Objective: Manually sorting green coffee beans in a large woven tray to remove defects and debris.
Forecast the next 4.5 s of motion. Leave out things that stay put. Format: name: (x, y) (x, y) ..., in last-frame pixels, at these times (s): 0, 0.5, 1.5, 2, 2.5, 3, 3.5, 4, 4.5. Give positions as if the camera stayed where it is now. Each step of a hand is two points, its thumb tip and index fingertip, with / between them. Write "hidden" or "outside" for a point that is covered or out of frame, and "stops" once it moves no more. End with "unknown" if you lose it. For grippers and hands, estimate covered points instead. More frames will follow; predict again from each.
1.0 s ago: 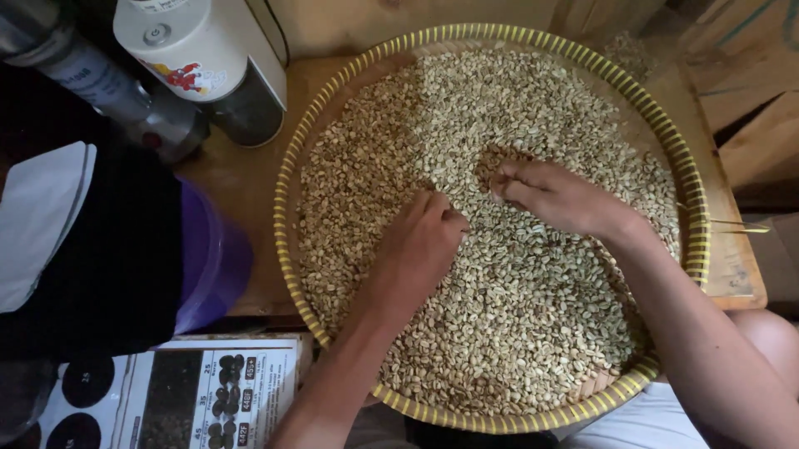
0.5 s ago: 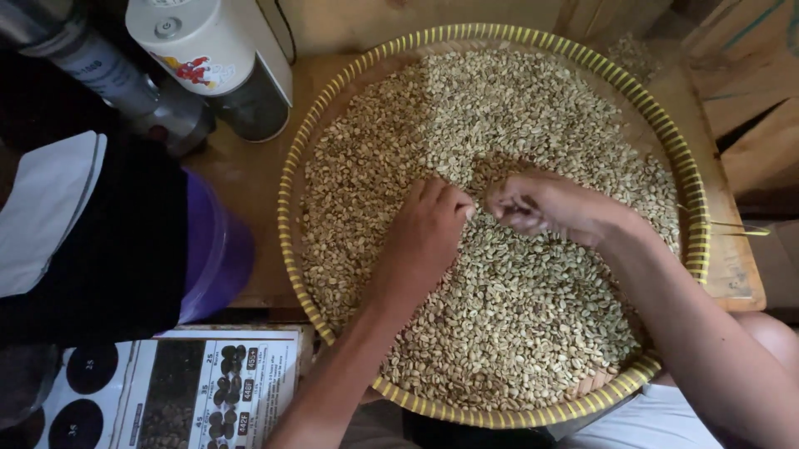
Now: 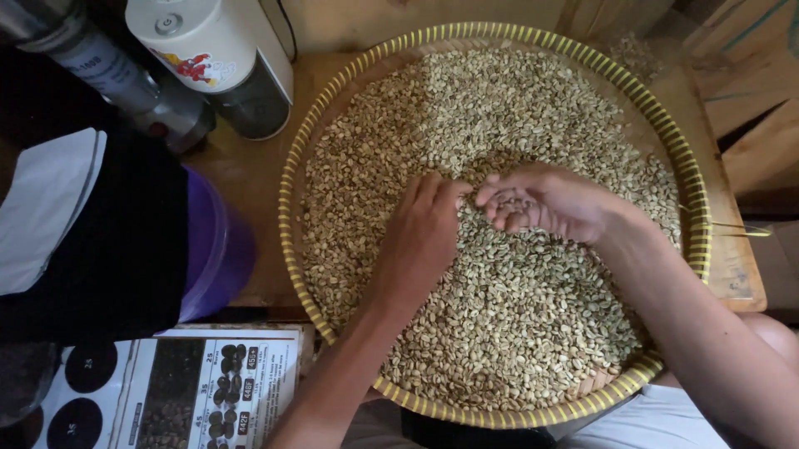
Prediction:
left hand: (453, 204)/(464, 192) (436, 216)/(451, 200) (465, 246)/(470, 228) (440, 221)/(458, 223) (430, 218)/(445, 211) (432, 222)/(441, 211) (434, 212)/(440, 208) (434, 207)/(436, 203) (469, 235)/(464, 218)
right hand: (496, 177)/(478, 202) (508, 177)/(487, 194) (506, 217)/(497, 207) (506, 216)/(485, 215) (509, 221)/(484, 221) (506, 207)/(494, 191) (475, 235)/(466, 220) (465, 270)/(450, 262) (504, 179)/(499, 188)

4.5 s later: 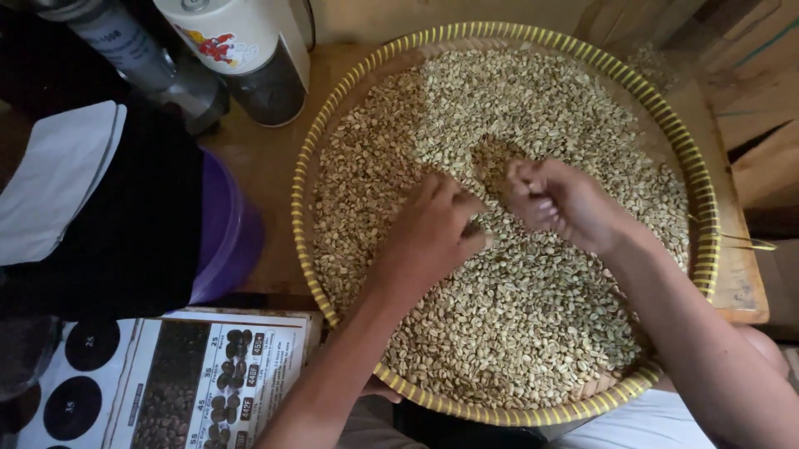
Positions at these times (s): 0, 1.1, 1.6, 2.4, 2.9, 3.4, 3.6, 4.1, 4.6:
left hand: (481, 234)/(477, 217) (451, 210)/(456, 199) (456, 222)/(459, 217) (454, 223)/(467, 225) (460, 225)/(467, 225) (490, 247)/(477, 228) (458, 226)/(464, 221) (460, 225)/(464, 211) (444, 210)/(454, 208)
right hand: (520, 180)/(514, 189) (497, 222)/(483, 213) (505, 221)/(483, 219) (522, 207)/(503, 191) (525, 199)/(522, 184) (516, 234)/(514, 210) (527, 271)/(526, 236) (517, 198)/(536, 195) (541, 192)/(539, 176)

